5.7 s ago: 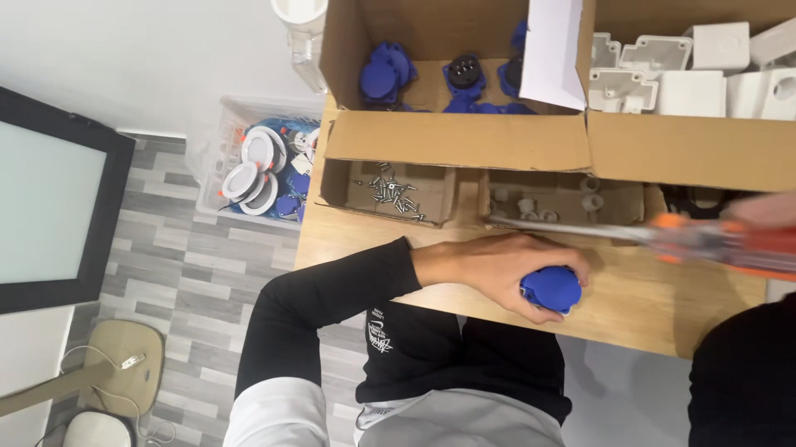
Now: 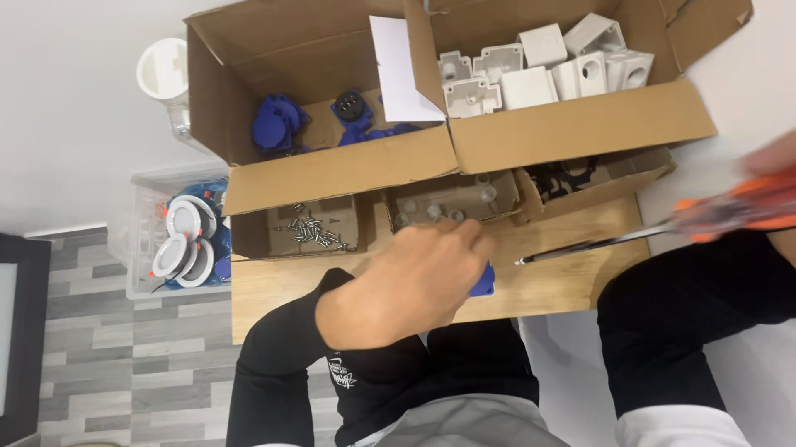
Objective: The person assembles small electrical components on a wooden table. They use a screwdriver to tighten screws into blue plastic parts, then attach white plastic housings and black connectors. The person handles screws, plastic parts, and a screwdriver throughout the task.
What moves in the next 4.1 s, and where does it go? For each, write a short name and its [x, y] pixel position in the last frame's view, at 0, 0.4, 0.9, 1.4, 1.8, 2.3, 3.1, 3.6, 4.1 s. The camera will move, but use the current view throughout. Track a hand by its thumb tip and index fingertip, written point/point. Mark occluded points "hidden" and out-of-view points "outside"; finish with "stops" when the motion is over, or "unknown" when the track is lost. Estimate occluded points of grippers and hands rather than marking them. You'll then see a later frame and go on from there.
orange-handled screwdriver: [703, 220] [583, 240] [584, 227] [580, 221] [575, 210] [568, 207] [562, 235] [551, 231] [575, 233]
small silver screw: [520, 262] [500, 285] hidden hidden hidden hidden hidden hidden hidden
left hand: [450, 272]/[469, 260] [447, 282]/[468, 277] [464, 298]/[464, 271] [481, 284]/[464, 274] [475, 275]/[461, 284] [493, 321]/[507, 230] [489, 303]/[500, 250] stops
right hand: [751, 164]/[731, 181] [604, 253]/[579, 196] [605, 244]/[579, 197] [597, 236]/[572, 187] [589, 222]/[571, 161] [574, 225]/[550, 165] [595, 229]/[520, 219] [521, 238]/[508, 226] [608, 246]/[524, 193]

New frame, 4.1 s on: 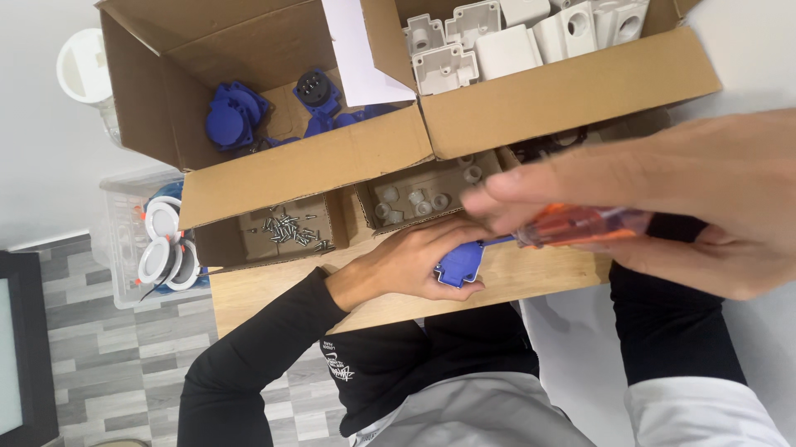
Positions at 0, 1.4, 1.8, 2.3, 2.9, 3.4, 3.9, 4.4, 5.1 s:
orange-handled screwdriver: [560, 227] [526, 223] [521, 244] [573, 272] [566, 256] [555, 260] [557, 245] [546, 252] [574, 257]
left hand: [481, 288]/[489, 236] [480, 288]/[484, 234] [464, 290]/[477, 235] [480, 292]/[482, 239] stops
right hand: [599, 237]/[497, 186] [499, 259]/[508, 198] [471, 294]/[483, 201] [535, 271]/[494, 232] [479, 279]/[496, 225] [501, 261]/[501, 228] [510, 296]/[522, 242] [522, 289]/[516, 238] [541, 282]/[531, 235]

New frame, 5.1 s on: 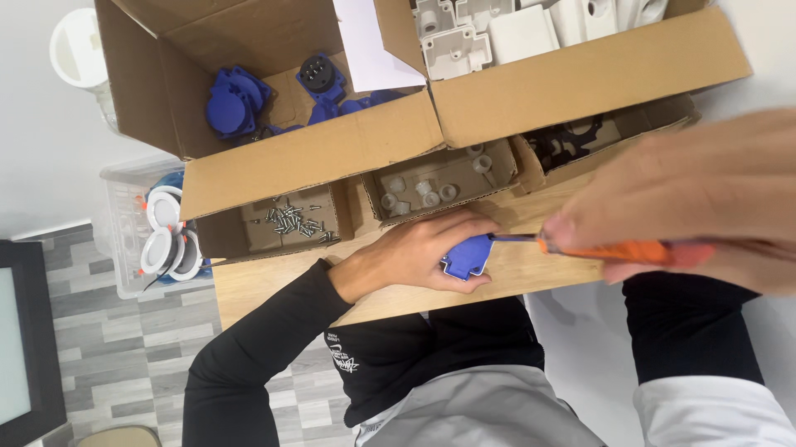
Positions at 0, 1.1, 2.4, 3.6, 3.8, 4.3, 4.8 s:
orange-handled screwdriver: [591, 248] [578, 274] [361, 214] [572, 264] [577, 271] [585, 286] [585, 284]
small silver screw: hidden hidden hidden [361, 277] [380, 287] [395, 294] [400, 287]
left hand: [488, 280]/[497, 230] [485, 284]/[491, 229] [492, 280]/[480, 242] [353, 319]/[336, 284] [380, 306]/[366, 282] [388, 297]/[385, 296] [393, 292]/[390, 291]
right hand: [555, 275]/[545, 225] [612, 281]/[542, 261] [389, 224]/[379, 200] [641, 275]/[665, 238] [641, 284]/[671, 251] [649, 297]/[678, 267] [639, 301]/[677, 274]

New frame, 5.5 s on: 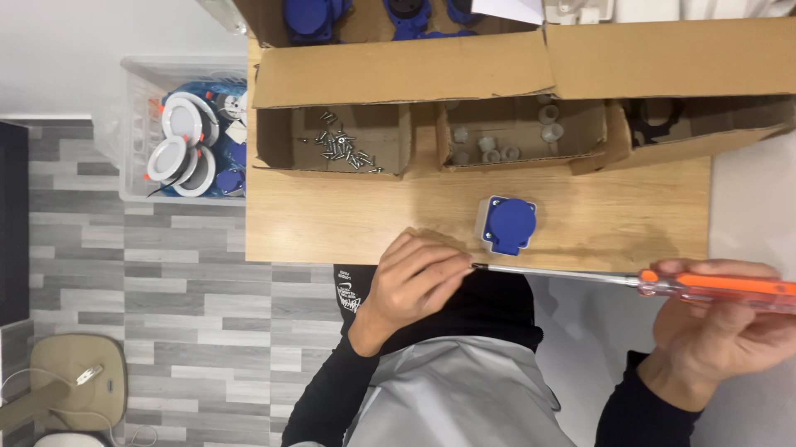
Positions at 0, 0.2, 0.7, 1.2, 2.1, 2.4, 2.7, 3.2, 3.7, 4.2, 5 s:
orange-handled screwdriver: [665, 283] [705, 299] [716, 264] [692, 247] [683, 261] [686, 263] [682, 271] [677, 266] [673, 285] [667, 274] [667, 275]
small silver screw: [482, 265] [491, 271] [525, 246] [532, 245] [528, 245] [529, 246] stops
left hand: [468, 267]/[467, 263] [509, 291]/[501, 255] [512, 260]/[525, 214] [509, 258]/[525, 216] [506, 257]/[525, 217] [505, 258]/[525, 216] [504, 256]/[525, 215] [507, 259]/[524, 217] stops
right hand: [741, 301]/[742, 270] outside/[768, 276] outside/[766, 233] [719, 266]/[692, 205] [778, 235]/[669, 239] [629, 258]/[749, 211] [640, 312]/[784, 231] [633, 263]/[678, 253] [703, 302]/[754, 283] [619, 279]/[737, 232] [631, 280]/[729, 247]

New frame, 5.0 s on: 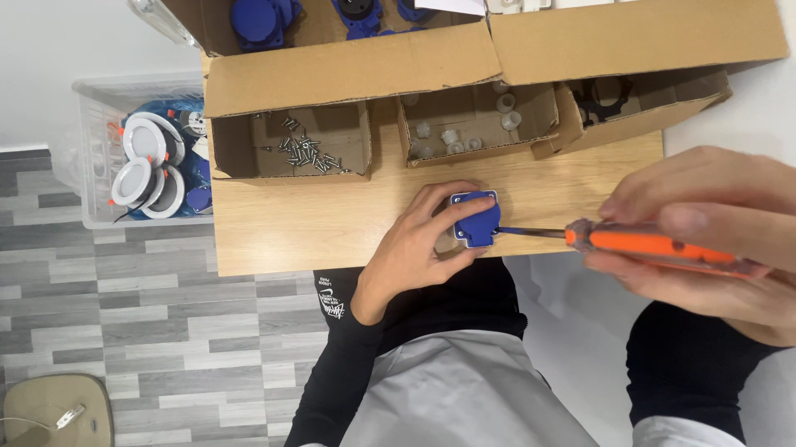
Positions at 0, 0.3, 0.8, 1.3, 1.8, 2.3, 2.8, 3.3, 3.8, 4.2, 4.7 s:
orange-handled screwdriver: [619, 241] [616, 238] [615, 245] [609, 244] [612, 248] [596, 269] [595, 238] [609, 276] [642, 294] [703, 335] [671, 228]
blue socket with white housing: [474, 219] [474, 219] [474, 219] [474, 220] [475, 221] [474, 222] [474, 230] [477, 235] [477, 243] [473, 246] [469, 245]
small silver screw: [495, 230] [494, 231] [493, 230] [492, 232] [496, 233] [494, 251] [501, 285] [519, 348] [519, 356] [494, 252] hidden
left hand: [481, 246]/[489, 202] [481, 247]/[489, 202] [482, 247]/[489, 203] [479, 248]/[489, 202] [482, 248]/[490, 203] [484, 252]/[491, 204] [486, 258]/[492, 212] [486, 266]/[490, 215] [483, 270]/[493, 222] [484, 276]/[490, 223] [472, 268]/[460, 203]
right hand: [591, 251]/[668, 206] [568, 249]/[654, 191] [592, 261]/[667, 209] [621, 278]/[652, 220] [546, 283]/[662, 223] [614, 290]/[617, 236] [528, 227]/[626, 178] [552, 277]/[650, 222] [623, 258]/[780, 254] [683, 280]/outside [793, 200]/outside

